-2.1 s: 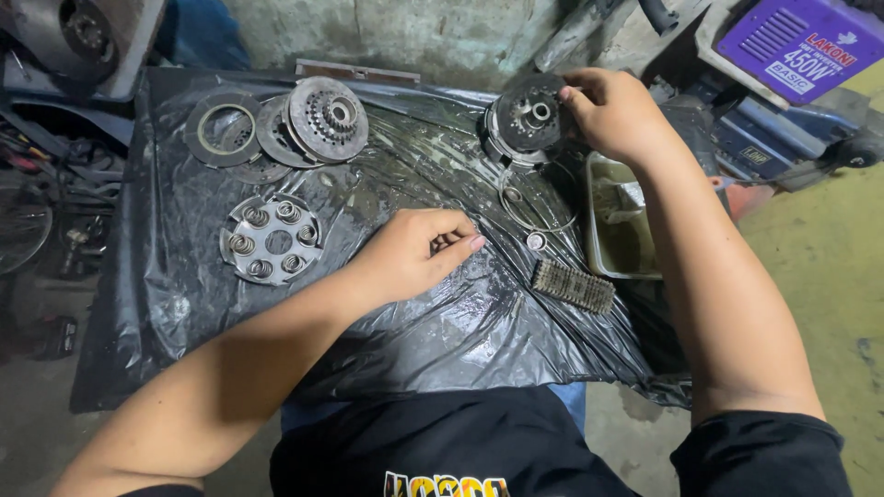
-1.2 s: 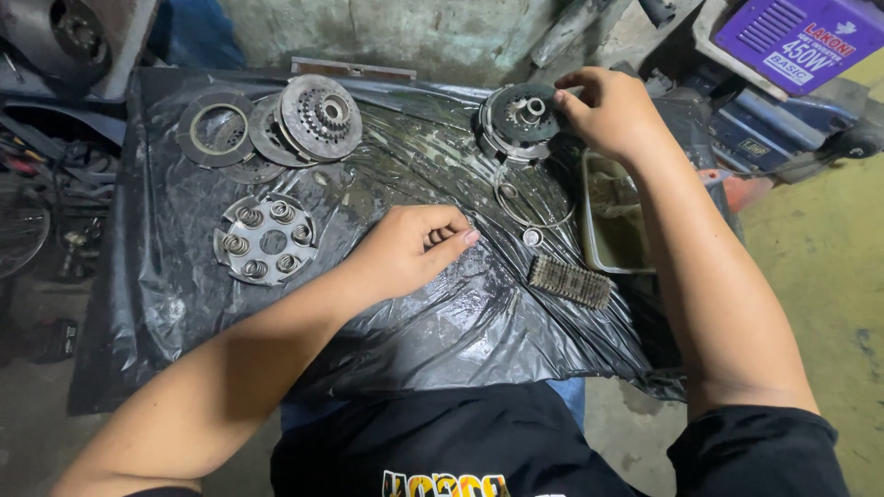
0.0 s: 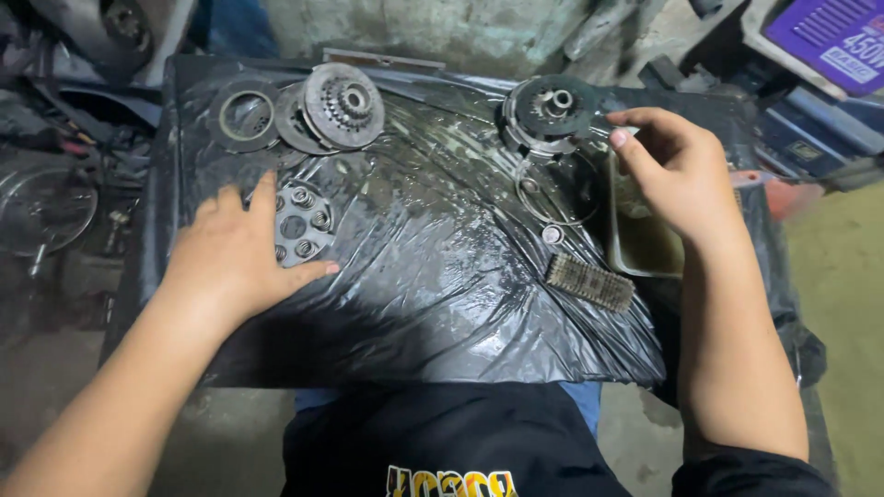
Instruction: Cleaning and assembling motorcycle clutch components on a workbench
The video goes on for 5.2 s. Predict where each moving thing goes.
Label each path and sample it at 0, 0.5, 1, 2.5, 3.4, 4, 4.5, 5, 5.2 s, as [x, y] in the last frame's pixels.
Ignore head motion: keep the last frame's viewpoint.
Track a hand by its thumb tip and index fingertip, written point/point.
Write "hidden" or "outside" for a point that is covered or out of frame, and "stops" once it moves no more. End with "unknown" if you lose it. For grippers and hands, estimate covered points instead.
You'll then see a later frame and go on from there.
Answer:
silver clutch plate with round holes: [296, 225] [302, 222] [440, 225] [513, 198] [513, 197] [508, 186] [494, 162] [503, 176] [506, 182]
bunch of clutch coil springs: [304, 225] [305, 220] [448, 227] [527, 197] [528, 197] [521, 185] [505, 159] [512, 175] [515, 183]
left hand: [337, 270]/[267, 170] [342, 259]/[277, 170] [459, 277]/[438, 170] [534, 254]/[528, 148] [532, 253]/[528, 153] [530, 242]/[515, 136] [521, 214]/[482, 107] [526, 234]/[502, 133] [528, 243]/[507, 140]
right hand: [616, 136]/[609, 126] [596, 154]/[591, 134] [588, 167]/[582, 144] [573, 169]/[557, 159] [569, 182]/[555, 167] [596, 164]/[567, 153] [575, 166]/[571, 157] [570, 175]/[559, 153] [561, 187]/[550, 143]

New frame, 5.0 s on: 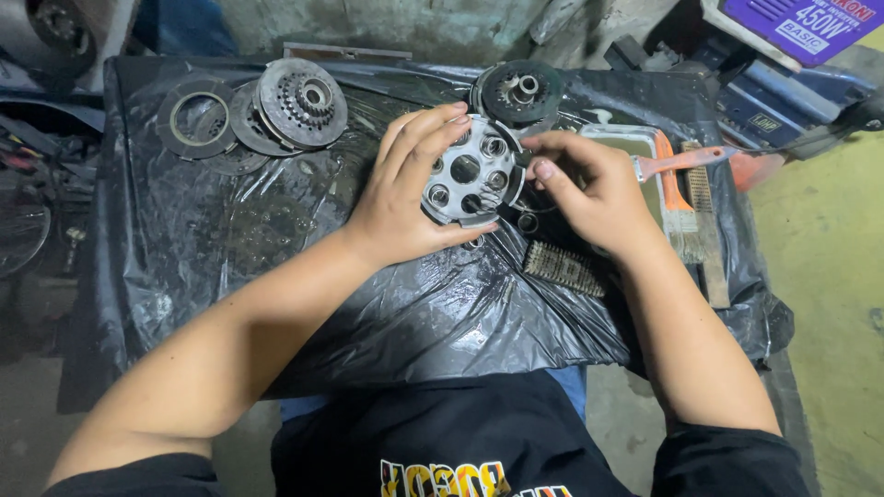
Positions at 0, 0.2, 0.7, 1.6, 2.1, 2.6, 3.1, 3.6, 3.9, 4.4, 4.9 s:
silver clutch plate with round holes: [470, 170] [474, 175] [475, 179] [477, 181] [488, 195] [487, 194] [495, 182] [497, 180] [501, 174] stops
bunch of clutch coil springs: [475, 170] [481, 178] [482, 182] [485, 185] [496, 208] [496, 209] [502, 196] stops
left hand: [499, 227]/[466, 125] [502, 236]/[472, 133] [503, 239]/[473, 134] [503, 238]/[477, 137] [505, 252]/[498, 163] [508, 246]/[497, 159] [495, 237]/[468, 115] [464, 167]/[470, 121] [469, 172]/[473, 134] [480, 187]/[486, 152] [479, 182]/[484, 148]
right hand: [539, 164]/[527, 142] [531, 176]/[517, 132] [527, 176]/[510, 137] [527, 179]/[510, 145] [533, 175]/[520, 170] [526, 176]/[513, 169] [533, 165]/[529, 150] [537, 169]/[532, 147] [540, 167]/[538, 142] [533, 190]/[538, 151] [526, 199]/[530, 159]

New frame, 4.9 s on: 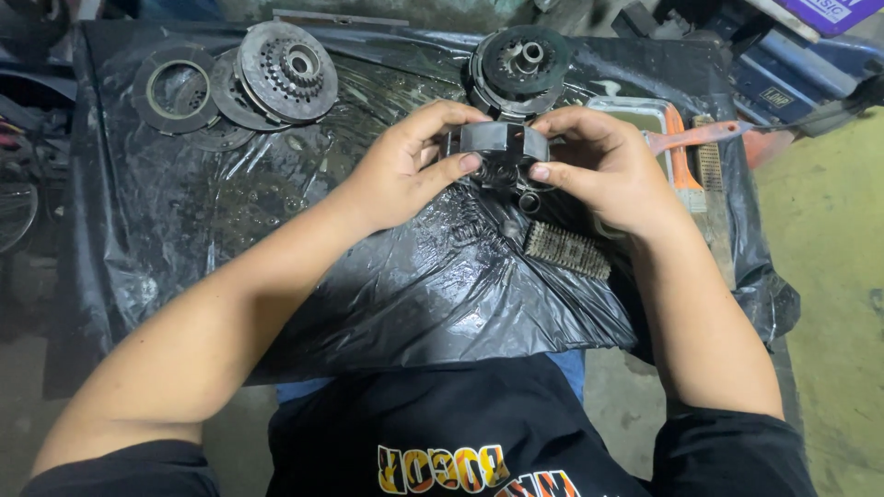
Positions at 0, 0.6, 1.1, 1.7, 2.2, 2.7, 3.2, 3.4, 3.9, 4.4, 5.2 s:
silver clutch plate with round holes: [497, 146] [495, 146] [495, 146] [494, 158] [486, 172] [483, 190] [489, 180] [490, 174] [488, 164] [475, 131] [468, 123]
bunch of clutch coil springs: [500, 175] [499, 176] [494, 176] [491, 190] [486, 204] [489, 193] [490, 192] [487, 193] [486, 196] [480, 163] [474, 153]
left hand: [478, 157]/[484, 120] [480, 156]/[488, 118] [474, 158]/[486, 124] [472, 158]/[477, 129] [466, 151]/[472, 137] [444, 173]/[443, 180] [450, 164]/[451, 168] [456, 153]/[459, 159] [468, 144]/[472, 125] [448, 112]/[448, 98] [436, 100]/[437, 79]
right hand: [529, 176]/[534, 132] [527, 173]/[531, 132] [533, 171]/[538, 136] [528, 165]/[527, 137] [528, 164]/[528, 125] [514, 389]/[501, 382] [500, 360]/[481, 357] [503, 374]/[486, 363] [573, 291]/[572, 270] [564, 125]/[569, 123] [525, 169]/[523, 150]

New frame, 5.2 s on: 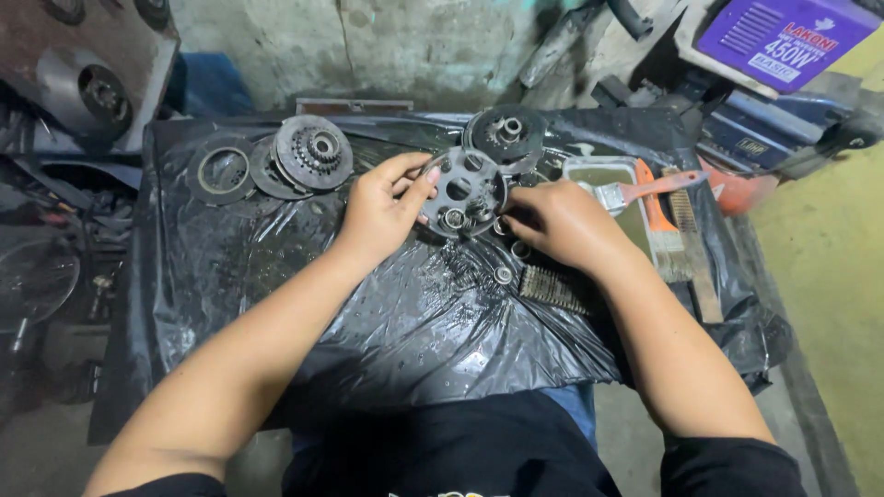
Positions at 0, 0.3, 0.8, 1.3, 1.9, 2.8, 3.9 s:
silver clutch plate with round holes: [460, 192] [464, 195] [466, 192] [463, 188] [469, 191] [473, 190] [450, 169]
bunch of clutch coil springs: [467, 215] [471, 218] [475, 216] [476, 207] [477, 214] [484, 213] [516, 218]
left hand: [433, 176]/[434, 159] [435, 180]/[434, 164] [458, 200]/[445, 172] [456, 198]/[439, 173] [472, 225]/[449, 190] [472, 231]/[449, 196] [456, 199]/[426, 171]
right hand: [511, 227]/[509, 211] [517, 199]/[507, 176] [501, 224]/[500, 206] [502, 212]/[518, 208] [497, 225]/[495, 190] [480, 237]/[482, 203] [514, 234]/[517, 211]

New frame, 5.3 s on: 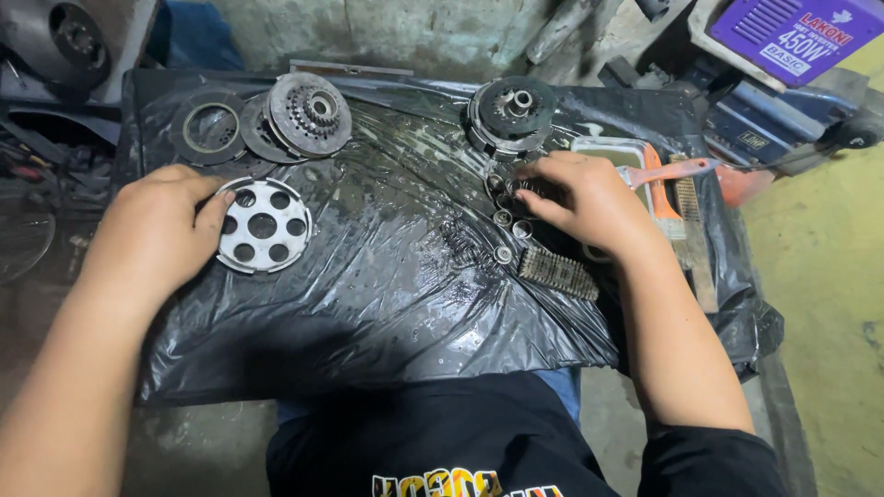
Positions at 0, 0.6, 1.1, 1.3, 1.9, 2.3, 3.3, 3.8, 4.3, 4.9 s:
bunch of clutch coil springs: [526, 189] [527, 191] [516, 199] [511, 200] [516, 197] [506, 202] [508, 201] [515, 220] [517, 221] [523, 212]
left hand: [227, 198]/[225, 185] [404, 214]/[407, 178] [486, 197]/[488, 185] [485, 200]/[486, 183] [482, 197]/[478, 169] [490, 210]/[484, 175] [485, 207]/[482, 181] [492, 219]/[486, 216] [486, 210]/[487, 208] [491, 201]/[491, 203]
right hand: [521, 198]/[521, 178] [517, 198]/[517, 178] [504, 205]/[498, 188] [503, 207]/[497, 189] [502, 197]/[493, 182] [497, 210]/[491, 203] [500, 201]/[498, 201] [506, 220]/[502, 220] [496, 244]/[495, 211] [501, 212]/[499, 204]

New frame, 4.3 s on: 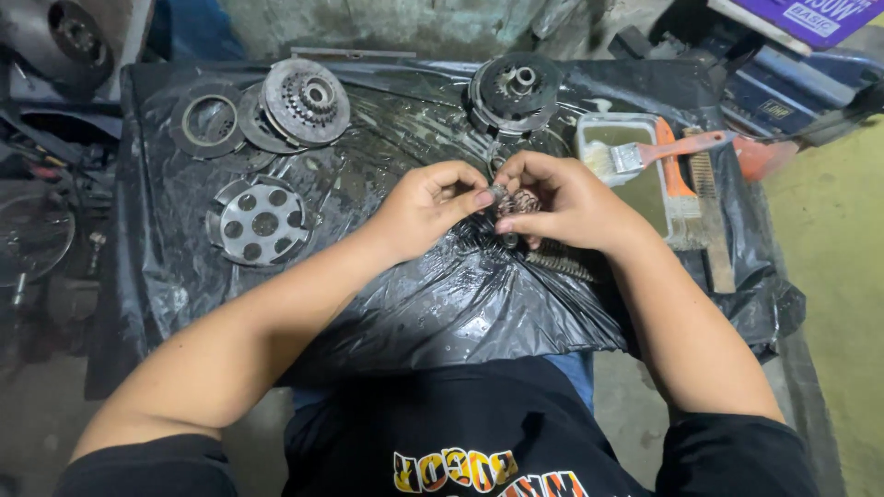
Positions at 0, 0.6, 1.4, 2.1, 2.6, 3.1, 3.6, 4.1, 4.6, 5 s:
bunch of clutch coil springs: [519, 204] [525, 195] [520, 195] [540, 161] [511, 185] [512, 191] [528, 169] [527, 170] hidden hidden
small metal spring cup: [495, 195] [496, 186] [495, 193] [464, 176] [470, 184] [476, 188] [509, 200] stops
left hand: [487, 194]/[489, 192] [491, 184]/[492, 186] [491, 197]/[490, 207] [473, 180]/[465, 172] [471, 192]/[483, 172] [482, 202]/[493, 169] [478, 195]/[485, 185] [468, 189]/[481, 185] stops
right hand: [498, 229]/[497, 194] [503, 196]/[501, 188] [499, 198]/[512, 205] [528, 166]/[533, 144] [504, 201]/[507, 175] [495, 206]/[492, 186] [526, 176]/[523, 156] [532, 181]/[533, 162] [529, 182]/[519, 177] [530, 193]/[519, 184]

